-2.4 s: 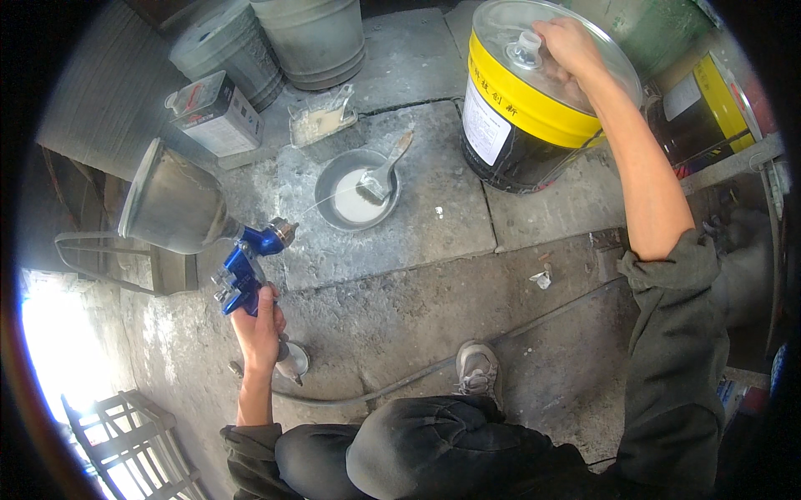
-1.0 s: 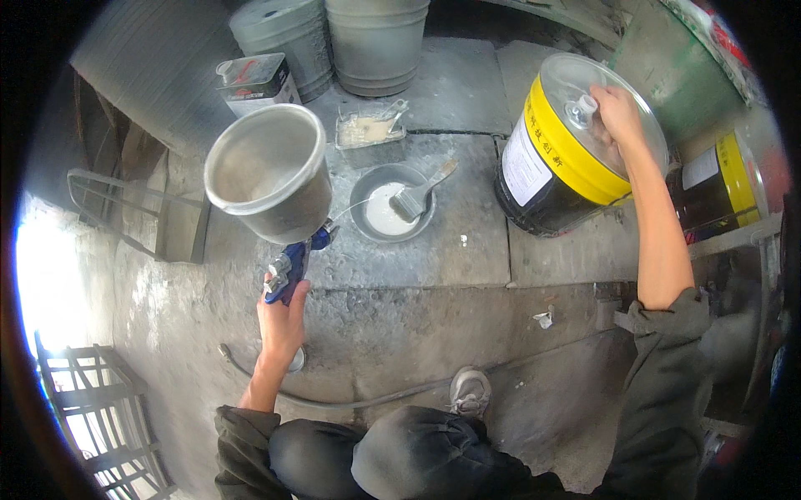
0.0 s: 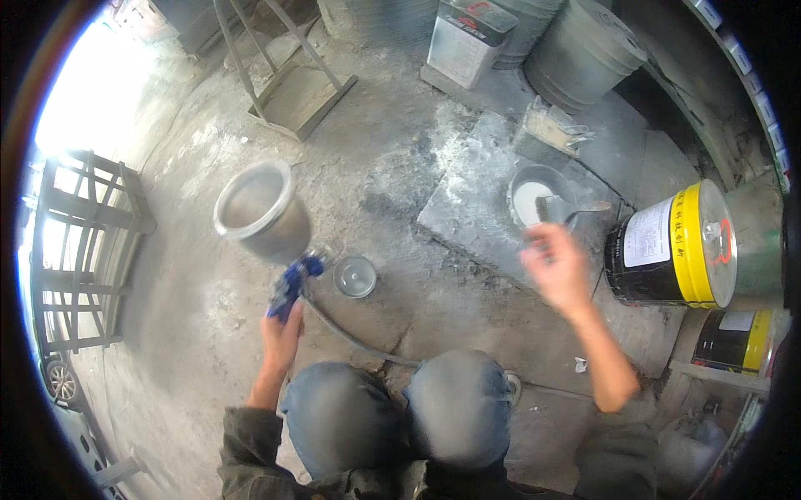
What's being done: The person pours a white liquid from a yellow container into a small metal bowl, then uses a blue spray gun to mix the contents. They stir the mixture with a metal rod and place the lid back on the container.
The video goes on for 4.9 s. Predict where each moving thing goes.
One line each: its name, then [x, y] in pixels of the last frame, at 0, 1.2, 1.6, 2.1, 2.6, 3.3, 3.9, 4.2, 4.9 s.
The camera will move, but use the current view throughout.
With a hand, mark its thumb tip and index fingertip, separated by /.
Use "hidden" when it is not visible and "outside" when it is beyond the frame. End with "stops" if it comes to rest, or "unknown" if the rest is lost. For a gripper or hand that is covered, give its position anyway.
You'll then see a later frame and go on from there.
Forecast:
blue spray gun with grey cup: [280, 247] [361, 242] [441, 231] [523, 188] [619, 147] [415, 155] [340, 183] hidden hidden
round grey cup lid: [355, 276] [573, 250] [568, 312] [562, 332] [562, 327] [599, 257] [610, 211] [762, 284] hidden
left hand: [300, 305]/[298, 309] [361, 294]/[358, 299] [400, 278]/[385, 278] [415, 215]/[408, 200] [463, 141]/[484, 117] [357, 222]/[347, 231] [326, 275]/[316, 287] [236, 213]/[241, 218] unknown
right hand: [537, 257]/[540, 234] [561, 270]/[593, 228] [555, 329]/[587, 296] [545, 349]/[568, 320] [545, 345]/[571, 313] [584, 277]/[613, 232] [587, 242]/[631, 196] [722, 321]/[734, 291] unknown

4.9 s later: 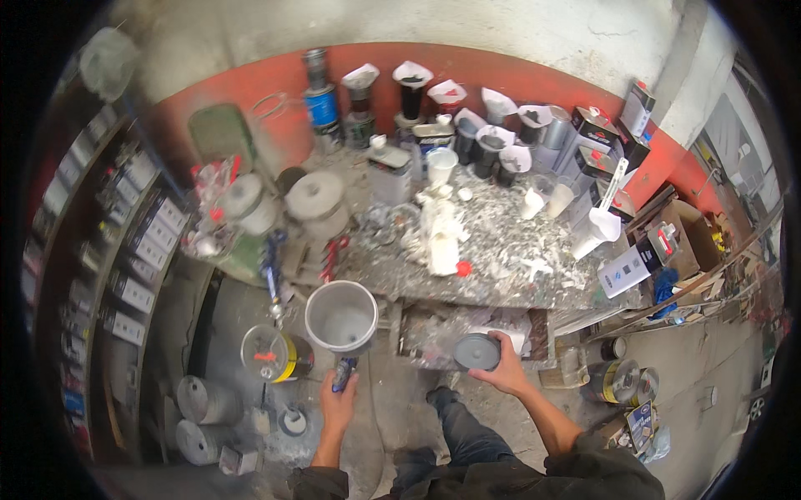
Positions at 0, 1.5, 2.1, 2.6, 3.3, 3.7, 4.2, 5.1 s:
blue spray gun with grey cup: [342, 335] [390, 240] [397, 222] stops
round grey cup lid: [477, 352] [474, 233] [478, 230] [478, 230] [478, 230] [478, 230] [478, 230] hidden
slotted metal mixing stick: [613, 186] [613, 186] [613, 186] [613, 185] [576, 184] [618, 197] [654, 238] [685, 467]
white paper cone strainer: [605, 225] [605, 225] [605, 225] [599, 230] [591, 230] [607, 227] [600, 259] [677, 443]
translucent plastic mixing cup: [584, 244] [584, 244] [584, 244] [573, 252] [573, 266] [571, 273] [549, 291] [627, 445]
left hand: [353, 379]/[346, 383] [392, 284]/[382, 282] [468, 304]/[464, 299] [582, 266]/[573, 239] [600, 262]/[588, 247] [594, 265]/[588, 247] [577, 281]/[577, 254] [654, 445]/[667, 435]
right hand: [469, 372]/[493, 332] [466, 258]/[490, 229] [597, 236]/[599, 235] [609, 206]/[619, 198] [603, 215]/[609, 209] [610, 212]/[614, 202] [648, 247]/[649, 249] [683, 483]/[678, 480]

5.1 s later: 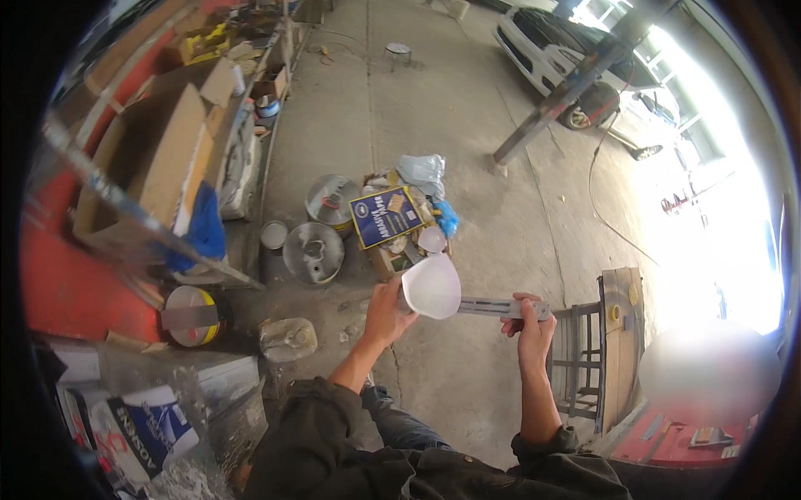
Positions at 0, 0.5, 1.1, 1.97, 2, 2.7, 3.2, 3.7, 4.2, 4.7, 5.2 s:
slotted metal mixing stick: [496, 307] [523, 275] [513, 174] [492, 175] [485, 176] [477, 192] [417, 221] outside outside outside outside
white paper cone strainer: [432, 287] [465, 249] [487, 152] [471, 163] [464, 163] [435, 197] hidden hidden hidden hidden hidden
translucent plastic mixing cup: [404, 297] [428, 271] [446, 217] [446, 217] [446, 217] [446, 217] [446, 217] hidden hidden hidden hidden
left hand: [417, 314]/[407, 282] [449, 274]/[443, 241] [378, 293]/[351, 278] [365, 362]/[340, 353] [363, 369]/[339, 361] [374, 394]/[351, 386] [400, 436]/[386, 437] [480, 499]/[480, 496] outside outside outside
right hand: [527, 302]/[513, 300] [548, 275]/[536, 272] [528, 176]/[521, 177] [492, 183]/[490, 179] [488, 185]/[487, 182] [493, 199]/[488, 198] [461, 231]/[454, 233] [359, 455]/[359, 459] outside outside outside

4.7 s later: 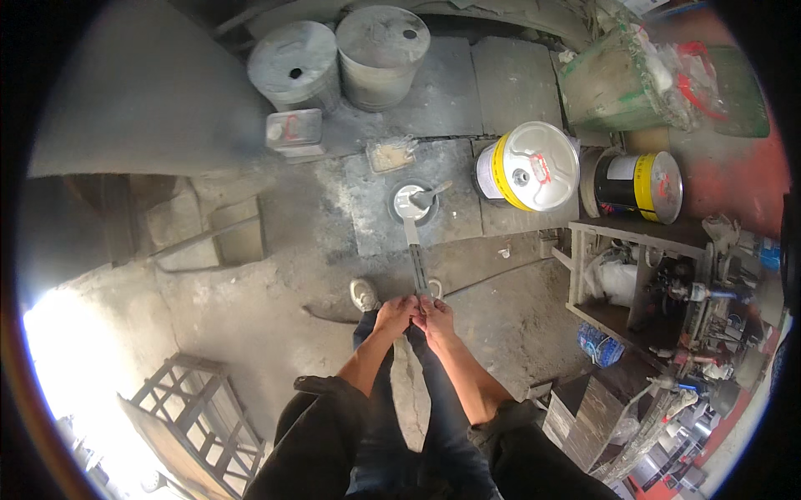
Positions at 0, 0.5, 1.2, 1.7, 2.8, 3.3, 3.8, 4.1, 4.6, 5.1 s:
slotted metal mixing stick: [417, 262] [405, 243] [394, 239] [395, 236] [393, 236] [394, 233] [396, 228] [395, 224] [393, 224] [390, 229]
paint brush: [428, 195] [428, 195] [433, 198] [411, 220] [416, 211] [418, 206] [414, 213] [424, 203] [416, 212] [404, 222]
left hand: [413, 300]/[414, 307] [396, 268]/[397, 275] [384, 264]/[386, 269] [388, 258]/[385, 265] [382, 260]/[376, 268] [378, 262]/[374, 265] [385, 250]/[383, 241] [379, 251]/[374, 246] [381, 244]/[373, 241] [382, 253]/[375, 240]
right hand: [421, 296]/[419, 300] [414, 264]/[417, 273] [440, 209]/[444, 205] [420, 241]/[418, 229] [423, 231]/[423, 219] [427, 218]/[427, 215] [423, 233]/[424, 222] [433, 217]/[434, 209] [421, 235]/[423, 226] [415, 241]/[413, 228]

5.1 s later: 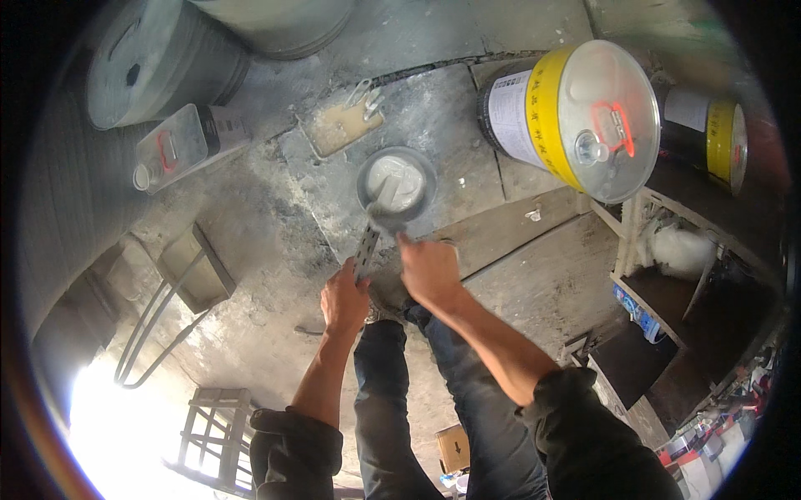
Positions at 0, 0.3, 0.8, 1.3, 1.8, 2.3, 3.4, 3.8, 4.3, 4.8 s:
paint brush: [389, 222] [400, 187] [401, 186] [389, 209] [386, 224] [392, 202] [397, 198] [387, 223] [394, 225] [403, 223]
left hand: [366, 280]/[352, 260] [363, 281]/[350, 262] [355, 285]/[345, 270] [341, 289]/[342, 267] [344, 284]/[345, 266] [358, 273]/[364, 285] [365, 279]/[363, 282] [361, 278]/[361, 280] [360, 279]/[355, 269] [370, 293]/[355, 266]
right hand: [411, 253]/[404, 231] [410, 218]/[410, 208] [422, 208]/[421, 194] [417, 242]/[408, 219] [410, 262]/[402, 235] [411, 239]/[407, 219] [418, 222]/[416, 214] [407, 261]/[404, 235] [418, 257]/[413, 235] [424, 256]/[417, 235]

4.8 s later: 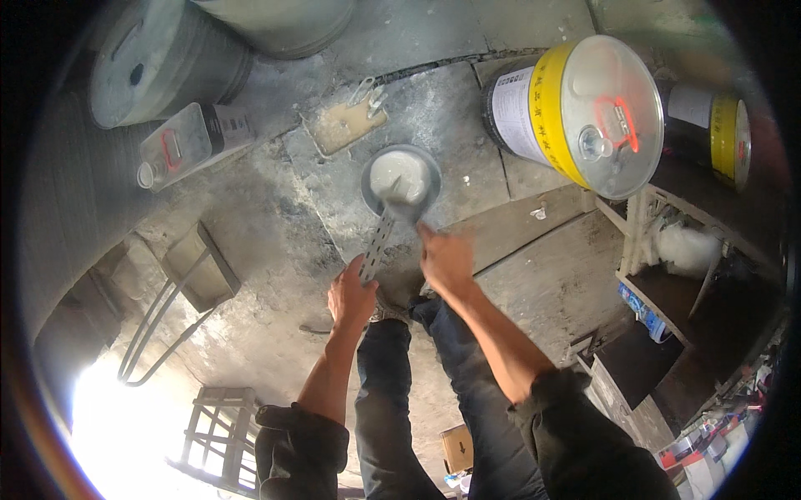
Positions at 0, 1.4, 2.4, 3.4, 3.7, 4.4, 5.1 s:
slotted metal mixing stick: [379, 239] hidden hidden [681, 458] [676, 461] [675, 449] [661, 463]
paint brush: [407, 214] [398, 178] stops
white wiping rag: hidden [719, 390] [725, 398] [686, 450] [670, 458] [686, 448] [686, 448]
left hand: [374, 283]/[360, 256] [332, 351]/[308, 323] outside [676, 470]/[673, 469] [677, 469]/[673, 468] [669, 468]/[664, 472] [636, 477]/[640, 465]
right hand: [428, 247]/[421, 226] [557, 398]/[559, 380] [719, 397]/[720, 392] [684, 440]/[684, 435] [667, 449]/[664, 446] [665, 459]/[668, 449] [662, 464]/[655, 466]

